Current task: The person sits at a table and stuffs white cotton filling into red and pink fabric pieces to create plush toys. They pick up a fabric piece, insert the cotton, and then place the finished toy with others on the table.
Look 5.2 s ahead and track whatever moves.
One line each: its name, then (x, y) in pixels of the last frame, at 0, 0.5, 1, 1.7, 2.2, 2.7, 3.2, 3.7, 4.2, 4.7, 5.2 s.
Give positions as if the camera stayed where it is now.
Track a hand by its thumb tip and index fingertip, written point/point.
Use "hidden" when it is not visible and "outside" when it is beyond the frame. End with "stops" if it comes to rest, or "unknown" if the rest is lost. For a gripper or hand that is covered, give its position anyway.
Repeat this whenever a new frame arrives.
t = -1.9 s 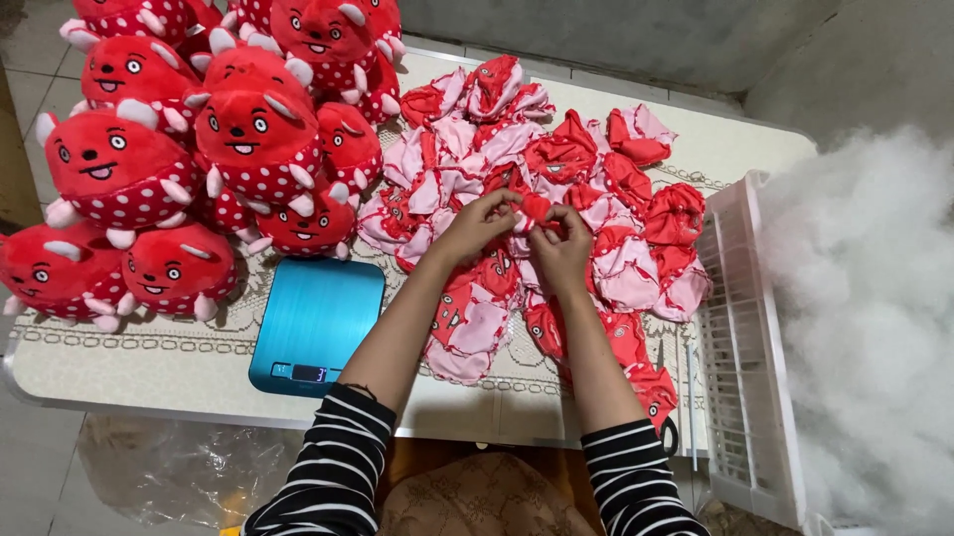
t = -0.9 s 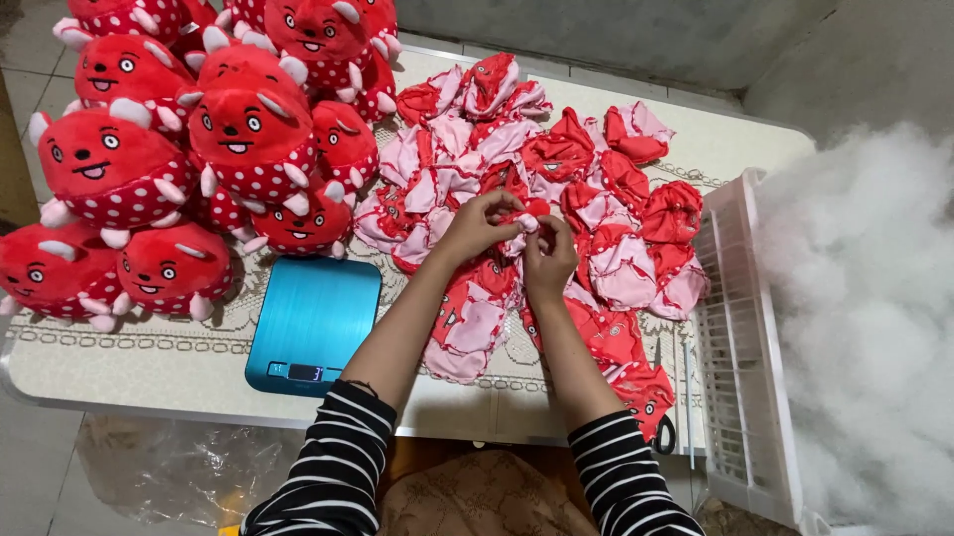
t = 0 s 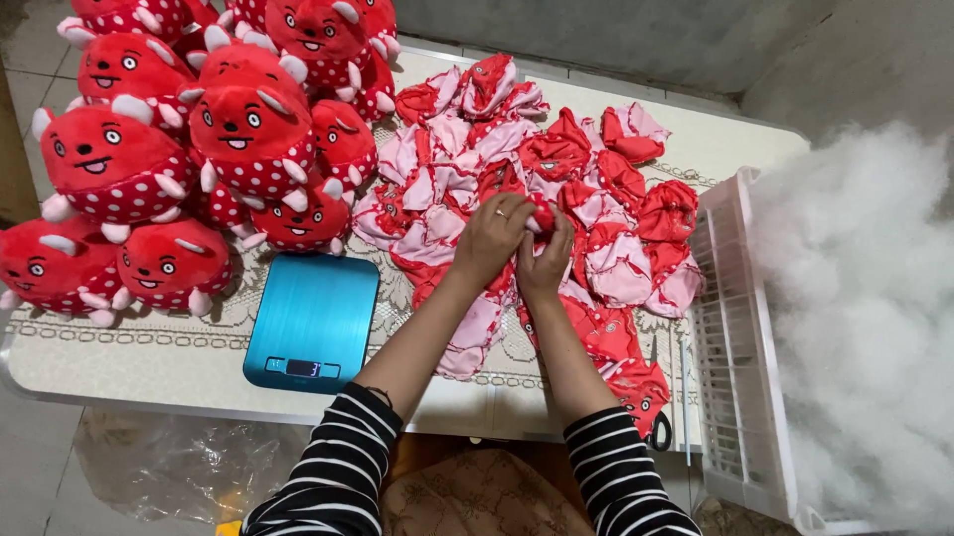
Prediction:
red and pink fabric toy shell: (540, 217) (523, 210) (525, 211) (517, 210) (516, 208) (524, 220) (513, 210) (522, 214) (525, 219) (511, 212) (516, 219)
left hand: (522, 220)/(534, 204) (509, 218)/(514, 202) (512, 220)/(516, 211) (508, 219)/(505, 205) (519, 224)/(516, 217) (512, 229)/(515, 215) (505, 222)/(499, 211) (512, 215)/(525, 182) (511, 225)/(529, 200) (503, 221)/(507, 192) (512, 220)/(515, 206)
right hand: (531, 228)/(552, 207) (526, 223)/(532, 215) (527, 223)/(533, 220) (507, 226)/(528, 205) (526, 233)/(525, 226) (528, 230)/(531, 223) (525, 233)/(521, 231) (513, 236)/(536, 212) (518, 238)/(535, 212) (502, 243)/(526, 209) (515, 234)/(521, 221)

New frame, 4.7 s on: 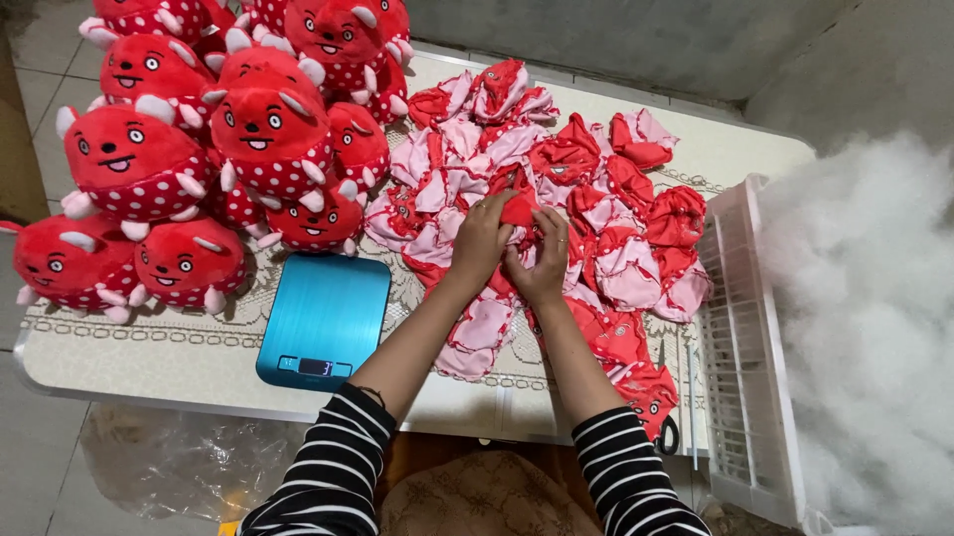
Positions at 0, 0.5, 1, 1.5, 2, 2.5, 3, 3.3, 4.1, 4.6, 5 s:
red and pink fabric toy shell: (519, 213) (524, 220) (529, 222) (540, 237) (528, 212) (526, 222) (517, 223) (531, 229) (508, 218) (506, 223) (516, 224)
left hand: (511, 222)/(515, 193) (520, 221)/(523, 206) (517, 227)/(522, 220) (537, 250)/(531, 249) (530, 227)/(523, 208) (522, 226)/(519, 185) (506, 219)/(511, 198) (518, 229)/(524, 200) (500, 225)/(503, 191) (490, 214)/(509, 197) (502, 215)/(511, 208)
right hand: (510, 243)/(534, 210) (522, 235)/(529, 222) (534, 234)/(545, 204) (543, 223)/(551, 222) (531, 230)/(540, 210) (522, 226)/(539, 214) (512, 236)/(528, 210) (520, 230)/(537, 220) (510, 238)/(516, 216) (508, 235)/(512, 221) (515, 237)/(525, 233)

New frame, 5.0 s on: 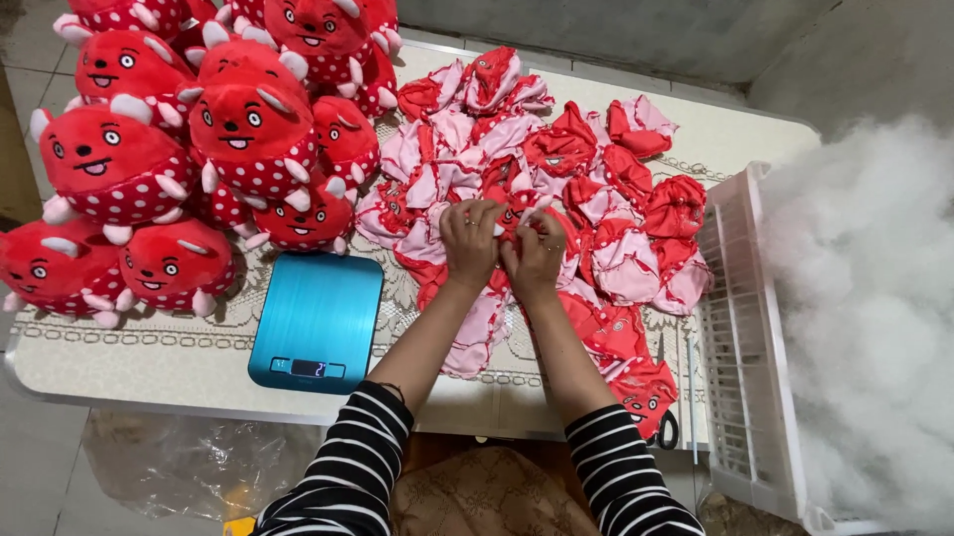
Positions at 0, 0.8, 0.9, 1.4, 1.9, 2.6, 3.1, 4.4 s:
red and pink fabric toy shell: (510, 222) (523, 218) (518, 212) (532, 238) (519, 210) (504, 215) (508, 222) (514, 225)
left hand: (495, 214)/(504, 206) (530, 240)/(500, 222) (511, 220)/(498, 217) (520, 242)/(520, 226) (480, 210)/(505, 187) (480, 217)/(478, 230) (487, 214)/(497, 202) (491, 216)/(509, 197)
right hand: (509, 236)/(519, 231) (546, 228)/(544, 227) (522, 225)/(530, 215) (529, 224)/(559, 227) (502, 229)/(501, 214) (503, 227)/(526, 201) (502, 224)/(533, 204) (513, 221)/(527, 211)

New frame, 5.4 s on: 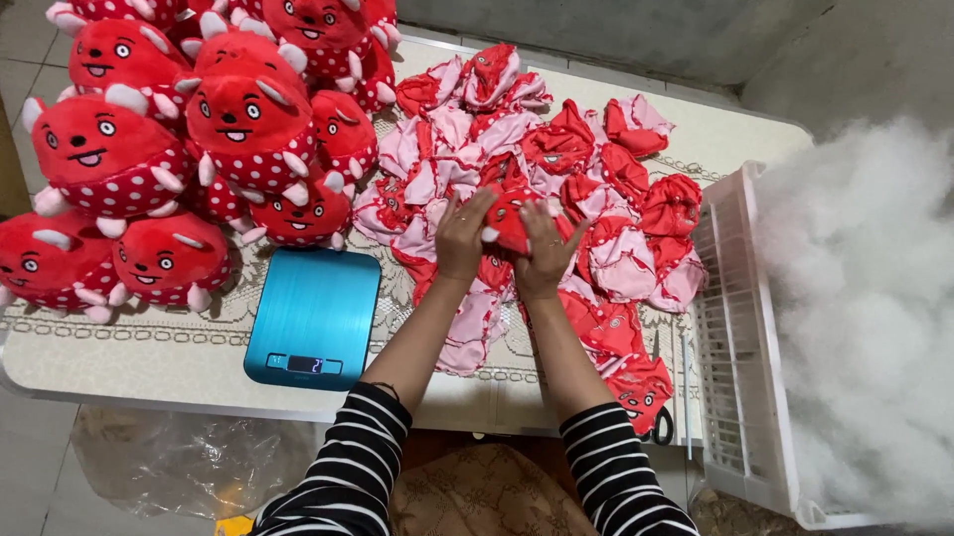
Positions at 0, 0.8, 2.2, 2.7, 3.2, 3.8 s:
left hand: (481, 210)/(499, 195) (486, 209)/(505, 196) (519, 198)/(521, 177) (486, 192)/(488, 172) (497, 231)/(499, 195) (504, 230)/(505, 200)
right hand: (532, 228)/(517, 206) (491, 236)/(506, 212) (535, 217)/(544, 198) (545, 224)/(529, 218) (526, 247)/(529, 211) (528, 239)/(542, 210)

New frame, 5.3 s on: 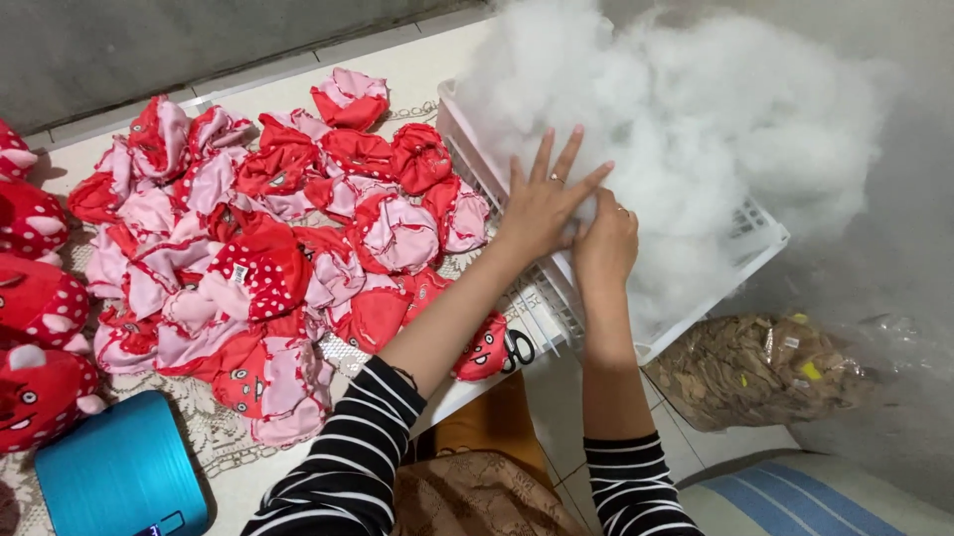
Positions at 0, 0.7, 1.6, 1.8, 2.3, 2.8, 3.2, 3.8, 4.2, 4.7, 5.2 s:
white cotton filling: (626, 171) (619, 194) (602, 199) (593, 199) (516, 189) (444, 199) (437, 191) (448, 182) (435, 196) (403, 201) (409, 214)
left hand: (574, 226)/(610, 165) (559, 224)/(589, 206) (565, 198)/(569, 205) (555, 201)/(555, 210) (493, 194)/(493, 199) (426, 198)/(430, 195) (417, 199)/(421, 198) (451, 190)/(472, 164) (413, 197)/(417, 205) (466, 249)/(498, 159) (404, 210)/(408, 206)
right hand: (585, 232)/(594, 194) (602, 198)/(662, 175) (623, 198)/(726, 169) (580, 206)/(651, 174) (500, 208)/(544, 159) (448, 252)/(433, 154) (482, 224)/(491, 129) (480, 212)/(472, 166) (513, 185)/(525, 141) (493, 208)/(488, 201) (528, 192)/(541, 162)

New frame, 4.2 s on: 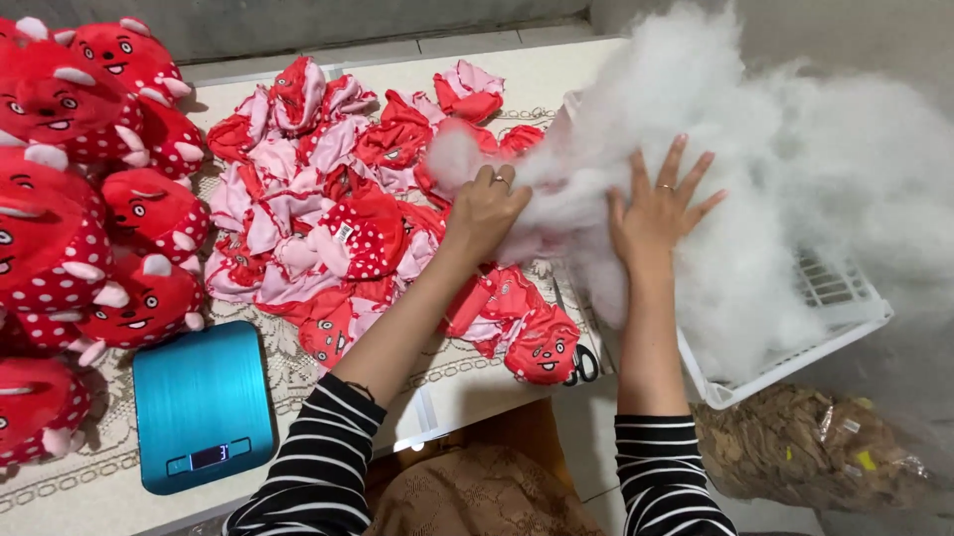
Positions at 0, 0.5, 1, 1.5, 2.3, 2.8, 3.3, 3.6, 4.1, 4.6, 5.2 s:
white cotton filling: (540, 191) (514, 190) (509, 205) (497, 186) (487, 179) (486, 194) (469, 197) (485, 192) (487, 190) (487, 184) (475, 182)
left hand: (515, 189)/(518, 197) (559, 248)/(624, 165) (501, 200)/(506, 197) (538, 229)/(544, 222) (476, 200)/(482, 159) (459, 228)/(471, 208) (434, 208)/(434, 165) (424, 227)/(423, 186) (454, 220)/(461, 186) (436, 229)/(444, 180) (425, 217)/(429, 176)
right hand: (614, 192)/(636, 151) (595, 212)/(590, 204) (628, 203)/(648, 175) (555, 235)/(565, 192) (490, 238)/(494, 197) (528, 243)/(521, 199) (469, 239)/(472, 159) (437, 236)/(436, 168) (459, 217)/(465, 184) (467, 228)/(463, 193) (461, 198)/(465, 190)

